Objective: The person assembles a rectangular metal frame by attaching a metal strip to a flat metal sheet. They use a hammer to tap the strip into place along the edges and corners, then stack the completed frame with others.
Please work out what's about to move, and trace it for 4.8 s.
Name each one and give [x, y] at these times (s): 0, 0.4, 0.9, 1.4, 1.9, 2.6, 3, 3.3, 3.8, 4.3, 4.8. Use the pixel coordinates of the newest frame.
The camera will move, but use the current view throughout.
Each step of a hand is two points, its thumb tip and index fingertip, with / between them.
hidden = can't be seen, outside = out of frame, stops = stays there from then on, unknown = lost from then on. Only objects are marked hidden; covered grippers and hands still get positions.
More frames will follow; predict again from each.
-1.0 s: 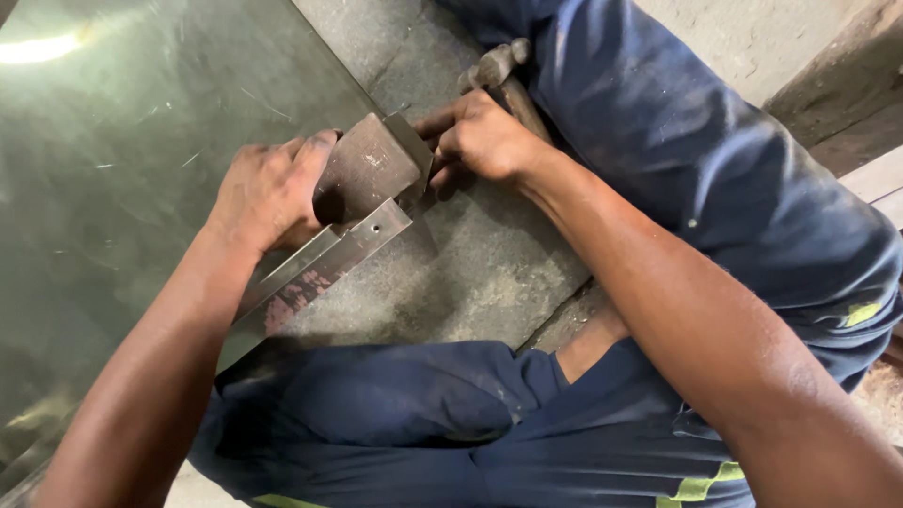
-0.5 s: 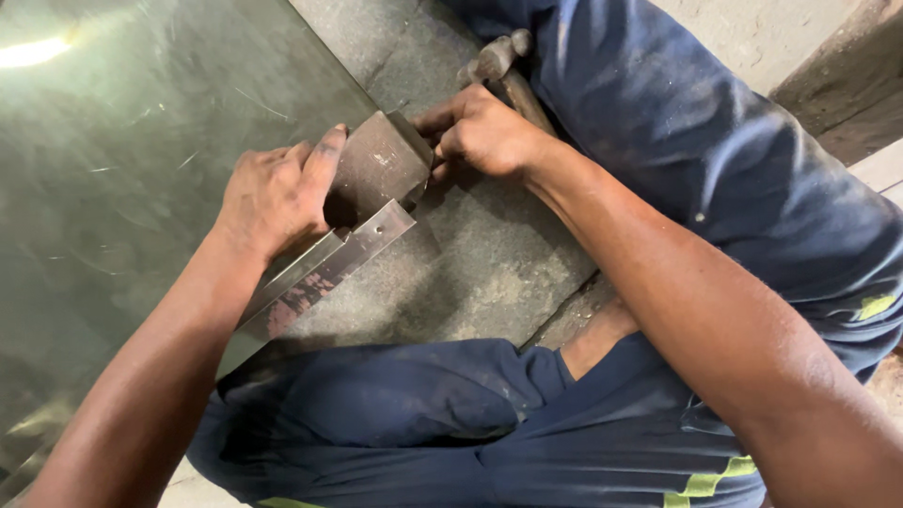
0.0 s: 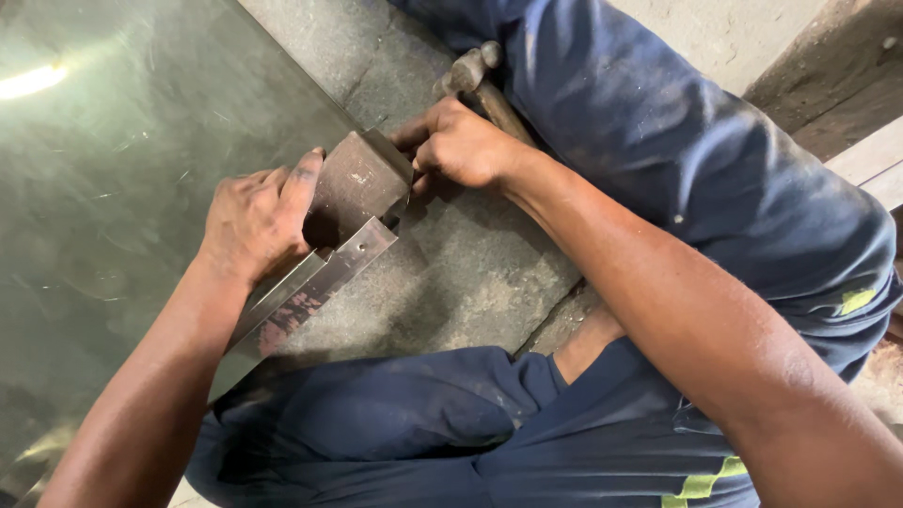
ball-peen hammer with wooden handle: [505, 116] [505, 116] [505, 116] [504, 179] [509, 216] [461, 198] [455, 230] [480, 212] [478, 255] [470, 258] [467, 257]
rusty metal block: [353, 188] [353, 190] [345, 187] [351, 199] [355, 181] [352, 186] [351, 217] [349, 173] [340, 182] [341, 195] [349, 214]
left hand: [301, 229]/[316, 153] [303, 236]/[315, 155] [313, 230]/[320, 151] [310, 234]/[315, 164] [309, 227]/[311, 156] [315, 240]/[309, 159] [320, 259]/[313, 163] [312, 238]/[303, 148] [310, 235]/[302, 145] [312, 239]/[300, 149] [319, 240]/[306, 149]
right hand: [421, 163]/[385, 152] [406, 162]/[379, 150] [369, 187]/[394, 172] [497, 196]/[525, 138] [478, 223]/[480, 159] [447, 194]/[460, 113] [442, 217]/[436, 142] [462, 221]/[468, 146] [474, 231]/[473, 158] [467, 243]/[471, 171] [466, 213]/[481, 130]

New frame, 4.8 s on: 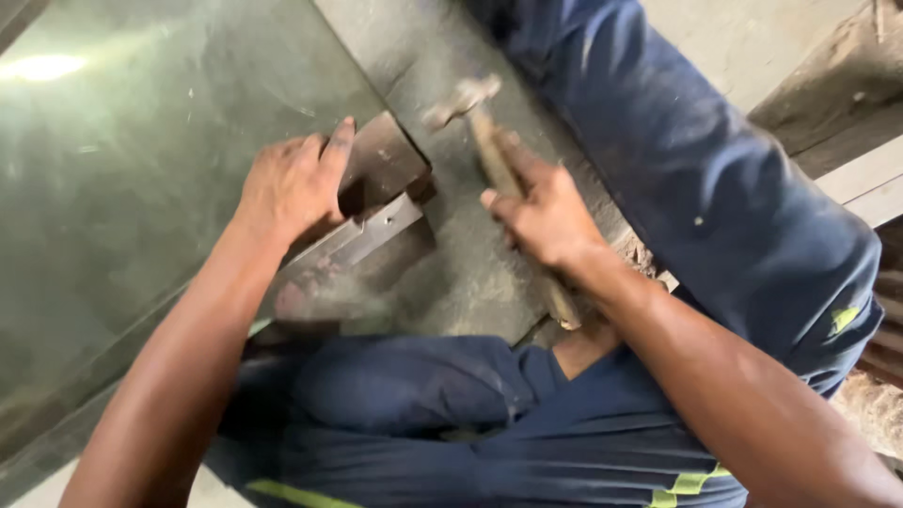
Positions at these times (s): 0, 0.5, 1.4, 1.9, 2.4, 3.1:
ball-peen hammer with wooden handle: [508, 186] [508, 190] [516, 175] [519, 192] [535, 133] [460, 162]
rusty metal block: [378, 165] [375, 142] [377, 140] [381, 142] [327, 211] [464, 342]
left hand: [339, 192]/[348, 97] [333, 181]/[336, 81] [338, 166]/[351, 90] [334, 174]/[350, 86] [367, 252]/[277, 157] [417, 293]/[349, 259]
right hand: [498, 166]/[518, 98] [483, 188]/[493, 124] [495, 187]/[505, 124] [497, 201]/[504, 136] [518, 133]/[517, 77] [464, 195]/[435, 124]

